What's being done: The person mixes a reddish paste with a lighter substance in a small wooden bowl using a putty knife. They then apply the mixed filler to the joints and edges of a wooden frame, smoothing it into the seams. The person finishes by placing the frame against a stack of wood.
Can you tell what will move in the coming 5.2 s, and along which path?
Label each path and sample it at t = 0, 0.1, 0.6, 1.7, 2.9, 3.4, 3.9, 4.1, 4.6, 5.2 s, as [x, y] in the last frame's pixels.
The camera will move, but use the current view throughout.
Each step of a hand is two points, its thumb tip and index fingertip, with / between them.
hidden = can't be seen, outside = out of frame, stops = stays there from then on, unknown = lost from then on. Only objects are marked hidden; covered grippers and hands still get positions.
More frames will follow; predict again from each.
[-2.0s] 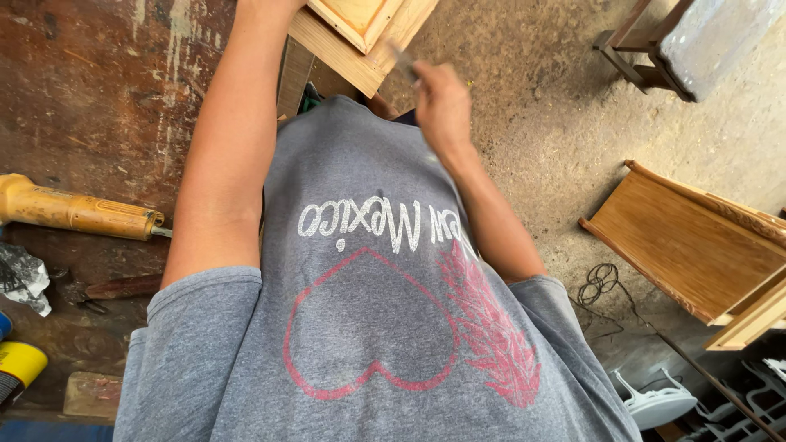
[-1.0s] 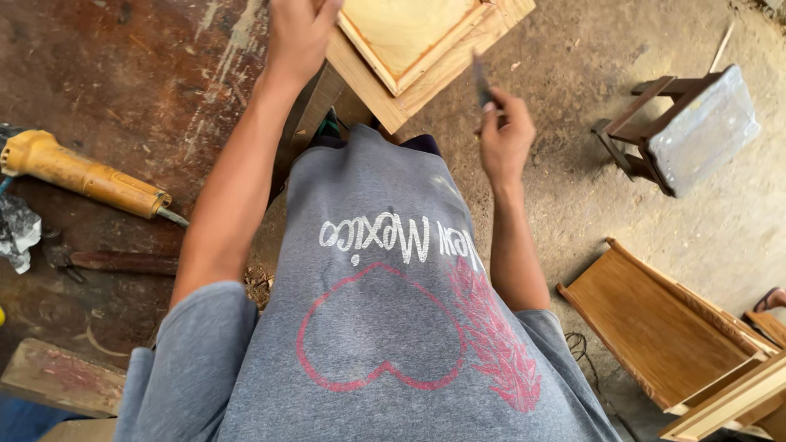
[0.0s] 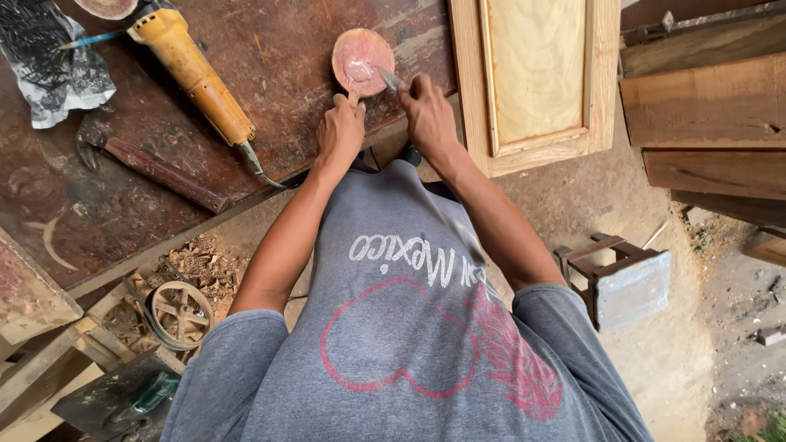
metal putty knife: [393, 81] [394, 82] hidden [478, 134] stops
left hand: [362, 104]/[347, 111] [362, 105]/[347, 112] [358, 94]/[341, 97] [417, 110]/[449, 96] [688, 190]/[695, 193] [711, 178]/[688, 199] [722, 155]/[728, 169] [721, 175]/[724, 191] [732, 151]/[712, 175] [725, 139]/[694, 165]
right hand: [412, 100]/[401, 88] [418, 98]/[400, 83] [428, 97]/[416, 74] [521, 130]/[438, 101] [694, 262]/[679, 180] [679, 255]/[654, 174] [724, 257]/[710, 189] [730, 252]/[702, 177] [712, 246]/[695, 162] [711, 233]/[663, 162]

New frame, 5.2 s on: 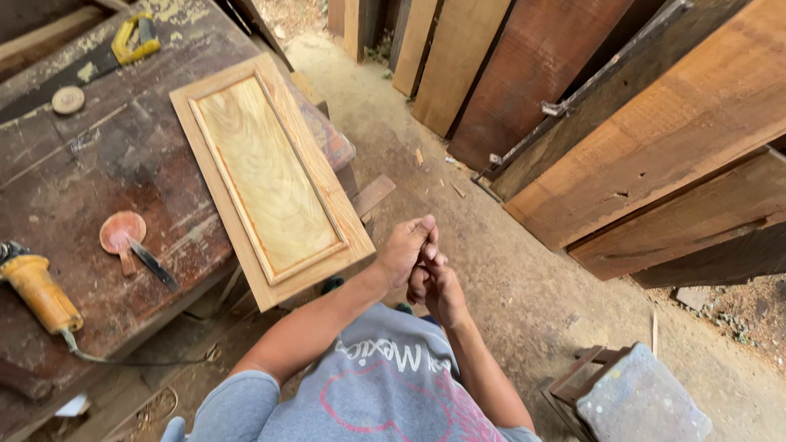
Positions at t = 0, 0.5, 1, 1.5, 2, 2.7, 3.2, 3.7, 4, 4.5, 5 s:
light wooden framed door panel: [268, 178] [268, 178] [268, 178] [268, 178] [258, 190] [247, 176] [79, 162] outside [85, 72] [372, 152] [610, 246]
left hand: [427, 216]/[429, 238] [439, 233]/[449, 228] [430, 273]/[431, 265] [250, 292]/[248, 290] [287, 299]/[287, 291] [284, 285]/[283, 282] [204, 221]/[200, 210] [203, 177]/[212, 144] [209, 162]/[229, 146] [211, 60]/[228, 59] [433, 61]/[452, 65]
right hand: [456, 271]/[410, 246] [507, 280]/[446, 250] [443, 254]/[432, 255] [401, 236]/[398, 236] [408, 248]/[403, 251] [410, 267]/[414, 258] [366, 257]/[374, 240] [329, 265]/[332, 239] [363, 281]/[386, 244] [462, 318]/[517, 286] [751, 336]/[766, 307]

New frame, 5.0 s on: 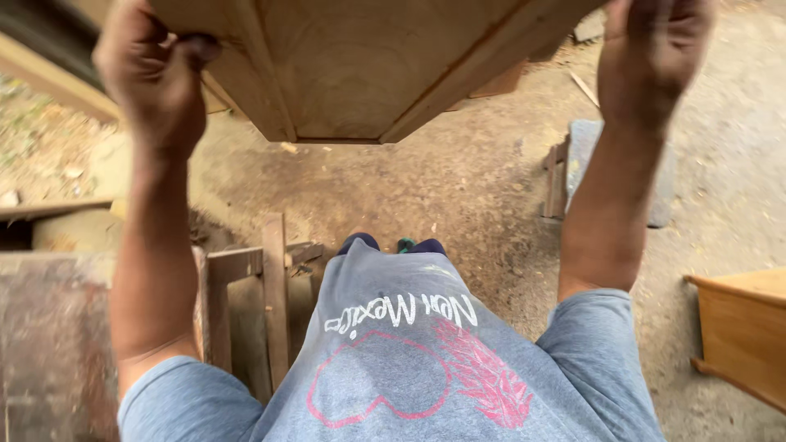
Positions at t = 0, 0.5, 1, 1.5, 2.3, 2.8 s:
light wooden framed door panel: [356, 61] [473, 101] [486, 142] [490, 100] [500, 63] [500, 63]
left hand: [186, 39]/[194, 29] [346, 128]/[357, 123] [387, 169]/[394, 159] [404, 128]/[397, 124] [380, 149]/[374, 135] [389, 179]/[384, 169]
right hand: [619, 5]/outside [514, 134]/[518, 116] [515, 178]/[516, 164] [520, 129]/[525, 118] [479, 251]/[487, 246] [478, 284]/[482, 280]

